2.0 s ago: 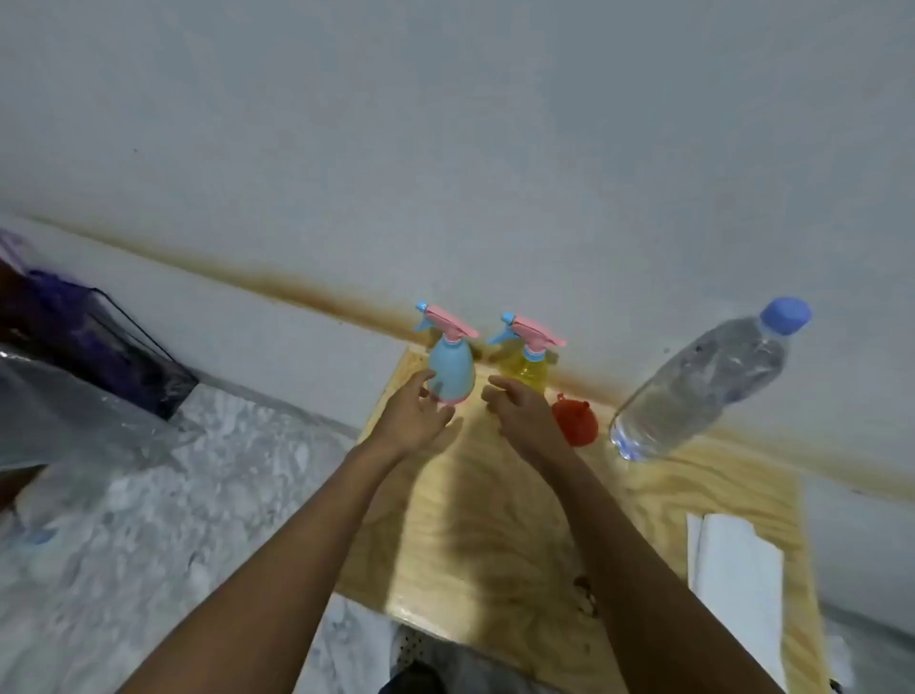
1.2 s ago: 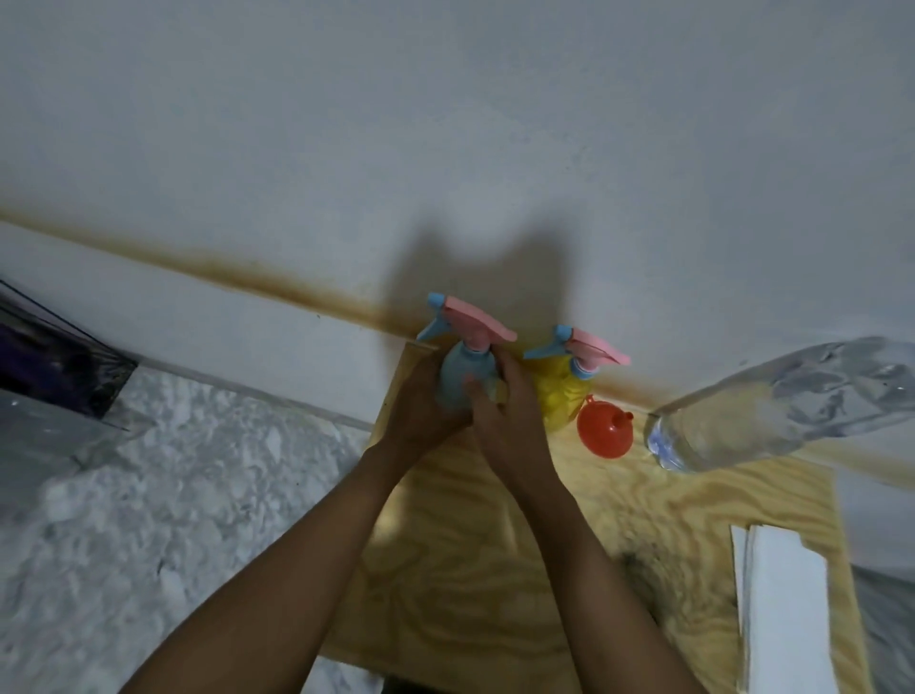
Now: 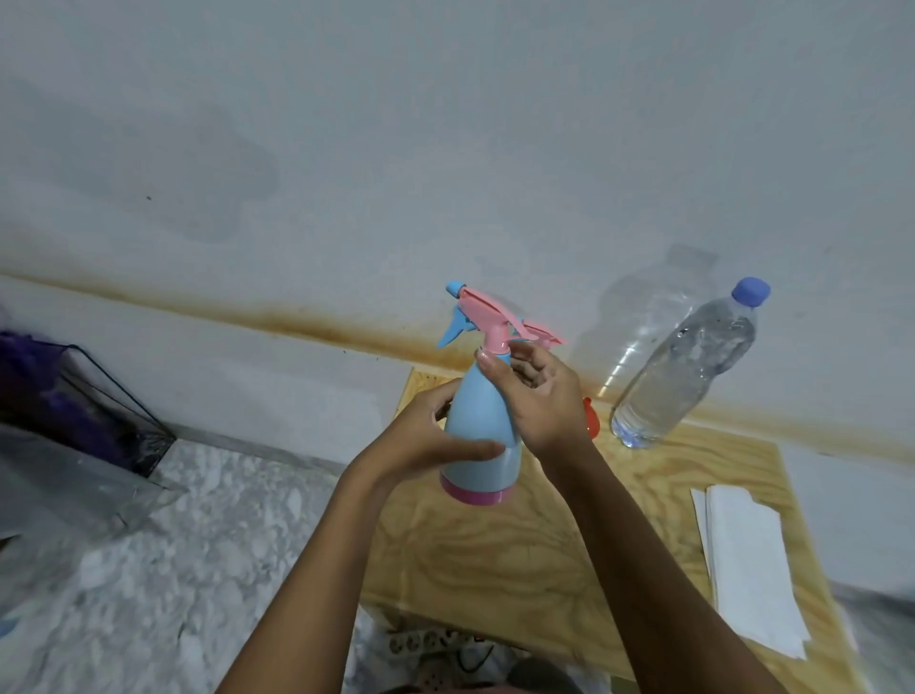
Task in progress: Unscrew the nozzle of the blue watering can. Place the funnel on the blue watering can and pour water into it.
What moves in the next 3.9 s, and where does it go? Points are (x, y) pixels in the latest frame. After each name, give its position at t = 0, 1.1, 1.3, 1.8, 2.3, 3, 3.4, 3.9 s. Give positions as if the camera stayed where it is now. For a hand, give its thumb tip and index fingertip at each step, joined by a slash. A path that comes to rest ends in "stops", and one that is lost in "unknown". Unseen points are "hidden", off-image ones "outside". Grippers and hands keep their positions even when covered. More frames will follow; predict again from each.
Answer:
light blue spray bottle body: (482, 434) (502, 440) (500, 439) (494, 432) (498, 443) (523, 475) (534, 483) (530, 483)
pink and blue spray nozzle with tube: (483, 315) (521, 315) (515, 318) (508, 329) (602, 321) (596, 457) (592, 475) (573, 483)
left hand: (503, 443)/(498, 388) (525, 446)/(516, 398) (530, 449)/(515, 395) (527, 452)/(496, 392) (529, 472)/(493, 413) (561, 499)/(519, 452) (567, 495)/(531, 445) (553, 486)/(521, 459)
right hand: (479, 356)/(489, 347) (500, 349)/(499, 342) (510, 348)/(507, 337) (504, 360)/(515, 351) (583, 340)/(576, 322) (600, 471)/(606, 468) (608, 487)/(613, 491) (601, 449)/(607, 441)

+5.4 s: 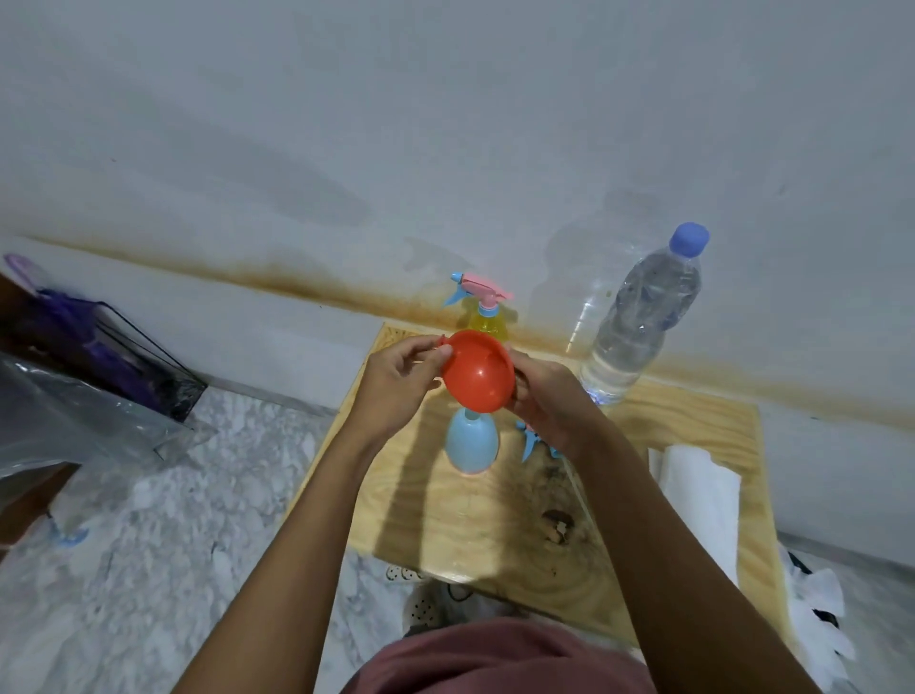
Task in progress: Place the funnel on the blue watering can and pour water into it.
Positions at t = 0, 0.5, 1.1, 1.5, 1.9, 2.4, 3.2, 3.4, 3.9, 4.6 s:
red funnel: (478, 372) (472, 393) (472, 402) (473, 402) (466, 400) stops
clear plastic water bottle: (642, 322) (642, 322) (642, 322) (642, 322) (642, 322) (639, 324) (656, 398) (647, 407) (649, 416) (652, 420)
blue bottle cap: (689, 239) (689, 239) (689, 239) (689, 239) (689, 239) (681, 246) (709, 321) (700, 335) (709, 342) (729, 345)
left hand: (447, 351)/(450, 340) (440, 381)/(440, 392) (445, 389)/(442, 394) (448, 379)/(442, 369) (616, 344)/(602, 295) (650, 336)/(634, 303) (679, 406)/(648, 369) (674, 417)/(642, 384) (689, 431)/(661, 366) (709, 388)/(699, 350)
right hand: (500, 352)/(498, 372) (502, 376)/(490, 377) (499, 389)/(501, 383) (531, 379)/(529, 376) (694, 307)/(721, 292) (644, 284)/(678, 256) (664, 359)/(703, 322) (653, 373)/(693, 335) (718, 364)/(748, 325) (696, 341)/(705, 324)

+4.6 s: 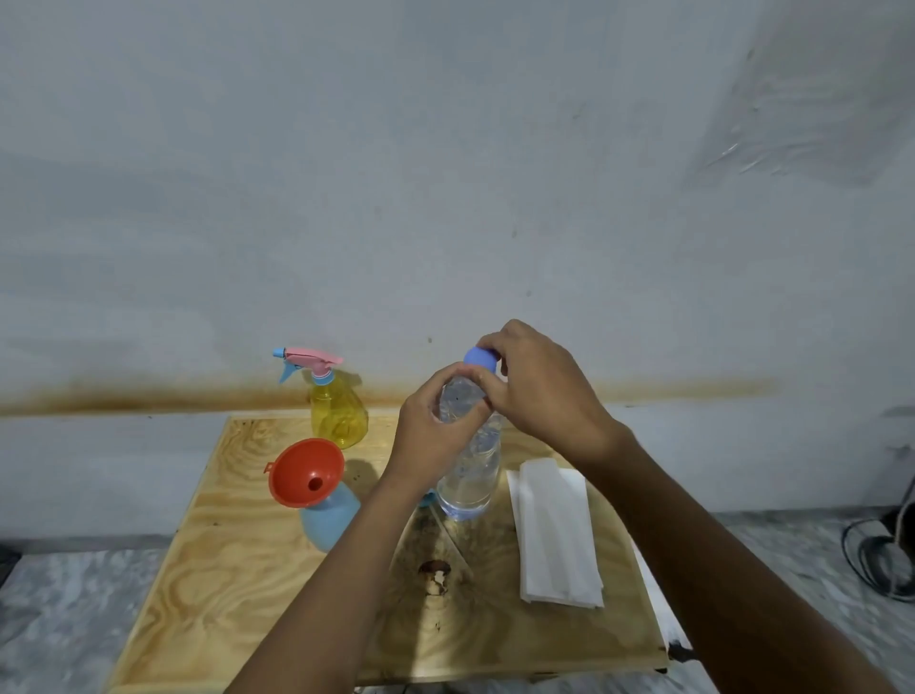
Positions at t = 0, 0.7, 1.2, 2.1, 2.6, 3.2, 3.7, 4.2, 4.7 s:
clear plastic water bottle: (469, 441) (470, 441) (471, 441) (473, 440) (474, 439) (474, 434) (473, 428) (471, 417) (454, 427)
blue bottle cap: (480, 359) (479, 360) (483, 357) (530, 373) (500, 545) (495, 543) (495, 543) (495, 543) hidden
left hand: (493, 400)/(481, 370) (496, 396)/(478, 365) (498, 399)/(483, 366) (498, 398)/(479, 367) (495, 400)/(473, 368) (496, 400)/(471, 366) (489, 406)/(471, 365) (457, 373)/(453, 341) (292, 428)/(268, 407)
right hand: (465, 363)/(476, 347) (468, 369)/(468, 347) (462, 362)/(488, 351) (521, 387)/(519, 352) (493, 538)/(495, 526) (488, 479)/(517, 437) (436, 441)/(504, 384) (446, 411)/(491, 352) (421, 399)/(438, 327)

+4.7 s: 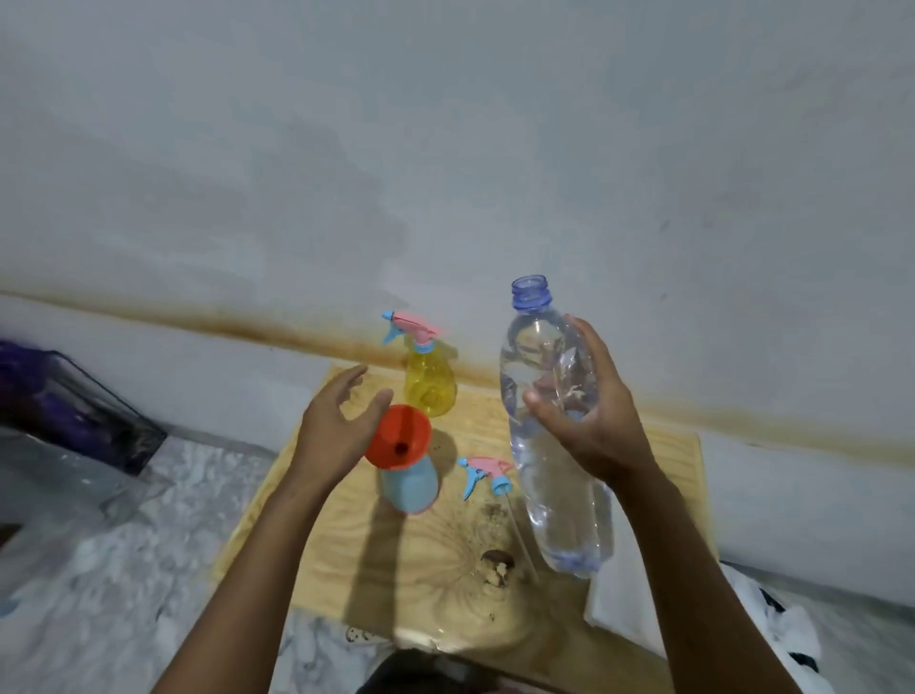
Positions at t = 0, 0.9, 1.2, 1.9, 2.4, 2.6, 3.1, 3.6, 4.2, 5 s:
clear plastic water bottle: (555, 434) (539, 527) (539, 531) (541, 530) (544, 536) (544, 537) (546, 538) (545, 537) (545, 536) (540, 472)
left hand: (390, 393)/(371, 368) (368, 422)/(367, 419) stops
right hand: (525, 395)/(558, 322) (466, 477)/(470, 402) (460, 481)/(463, 414) (465, 481)/(457, 422) (468, 487)/(461, 431) (469, 487)/(462, 431) (469, 488)/(464, 425) (466, 487)/(465, 423) (459, 491)/(458, 425) (511, 443)/(535, 367)

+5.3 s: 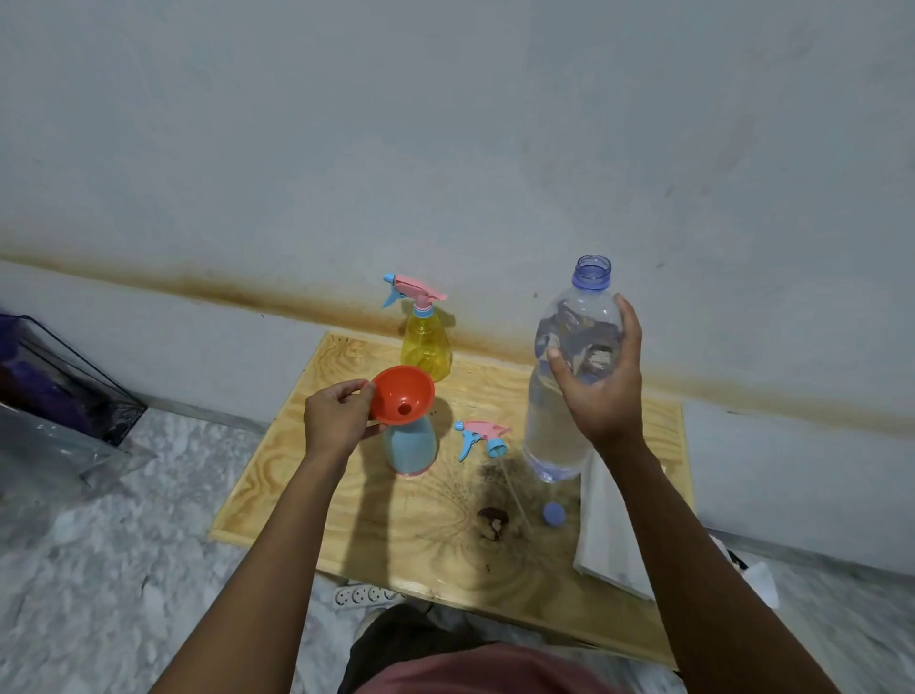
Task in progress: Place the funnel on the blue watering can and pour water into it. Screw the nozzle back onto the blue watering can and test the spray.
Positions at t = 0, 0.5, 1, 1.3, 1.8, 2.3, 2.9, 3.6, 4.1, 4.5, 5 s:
light blue spray bottle body: (409, 445) (409, 445) (409, 445) (409, 445) (409, 445) (388, 441) (391, 428) stops
pink and blue spray nozzle with tube: (482, 435) (482, 435) (482, 435) (482, 435) (482, 435) (482, 435) (482, 435) (482, 435) (473, 431) (468, 397) (466, 339)
red funnel: (402, 395) (400, 396) (402, 396) (404, 396) (420, 407) (401, 403) (473, 488) (467, 498) stops
left hand: (372, 386)/(371, 386) (373, 385)/(370, 386) (373, 385)/(370, 384) (372, 385)/(370, 383) (371, 389)/(385, 383) (413, 440)/(405, 413) (417, 437)/(409, 404) (418, 436)/(410, 403) (414, 434)/(411, 405) (422, 459)/(413, 406) (422, 452)/(412, 403)
right hand: (552, 352)/(611, 301) (549, 353)/(612, 316) (542, 376)/(627, 338) (494, 405)/(508, 388) (452, 398)/(451, 398) (431, 390)/(431, 387) (511, 492)/(499, 485) (500, 452)/(510, 441) (487, 433)/(492, 436) (472, 406)/(495, 397) (462, 350)/(466, 333)

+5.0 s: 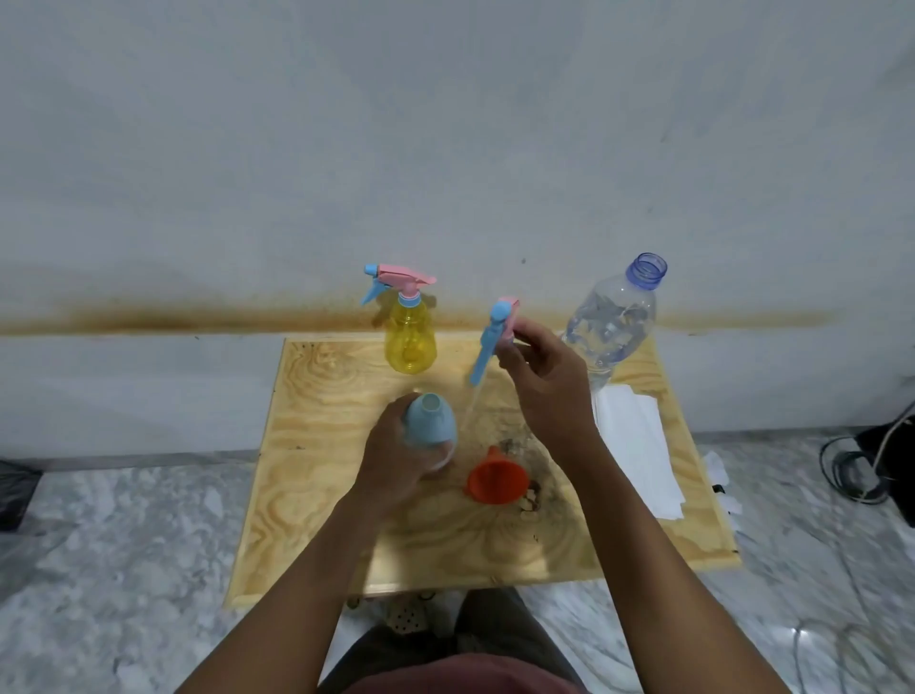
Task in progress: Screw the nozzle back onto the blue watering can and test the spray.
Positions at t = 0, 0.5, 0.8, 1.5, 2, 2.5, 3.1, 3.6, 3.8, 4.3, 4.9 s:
light blue spray bottle body: (430, 429) (418, 430) (412, 424) (397, 428) (395, 419) (398, 410) (403, 417) (409, 437) (405, 431) (401, 434) (402, 468)
pink and blue spray nozzle with tube: (500, 326) (464, 309) (413, 322) (391, 299) (413, 273) (422, 269) (410, 289) (416, 297) (416, 302) (412, 302) (430, 320)
left hand: (453, 449)/(425, 400) (448, 435)/(423, 385) (448, 417)/(421, 383) (435, 408)/(417, 358) (433, 393)/(416, 347) (434, 384)/(418, 337) (442, 386)/(423, 341) (445, 411)/(437, 364) (447, 408)/(432, 356) (447, 407)/(436, 351) (415, 448)/(413, 379)
right hand: (499, 339)/(498, 319) (461, 330)/(465, 302) (416, 343)/(422, 326) (416, 331)/(415, 326) (418, 323)/(415, 310) (407, 317)/(413, 307) (414, 314)/(414, 296) (419, 332)/(401, 324) (414, 332)/(405, 334) (403, 328)/(402, 333) (400, 323)/(381, 337)

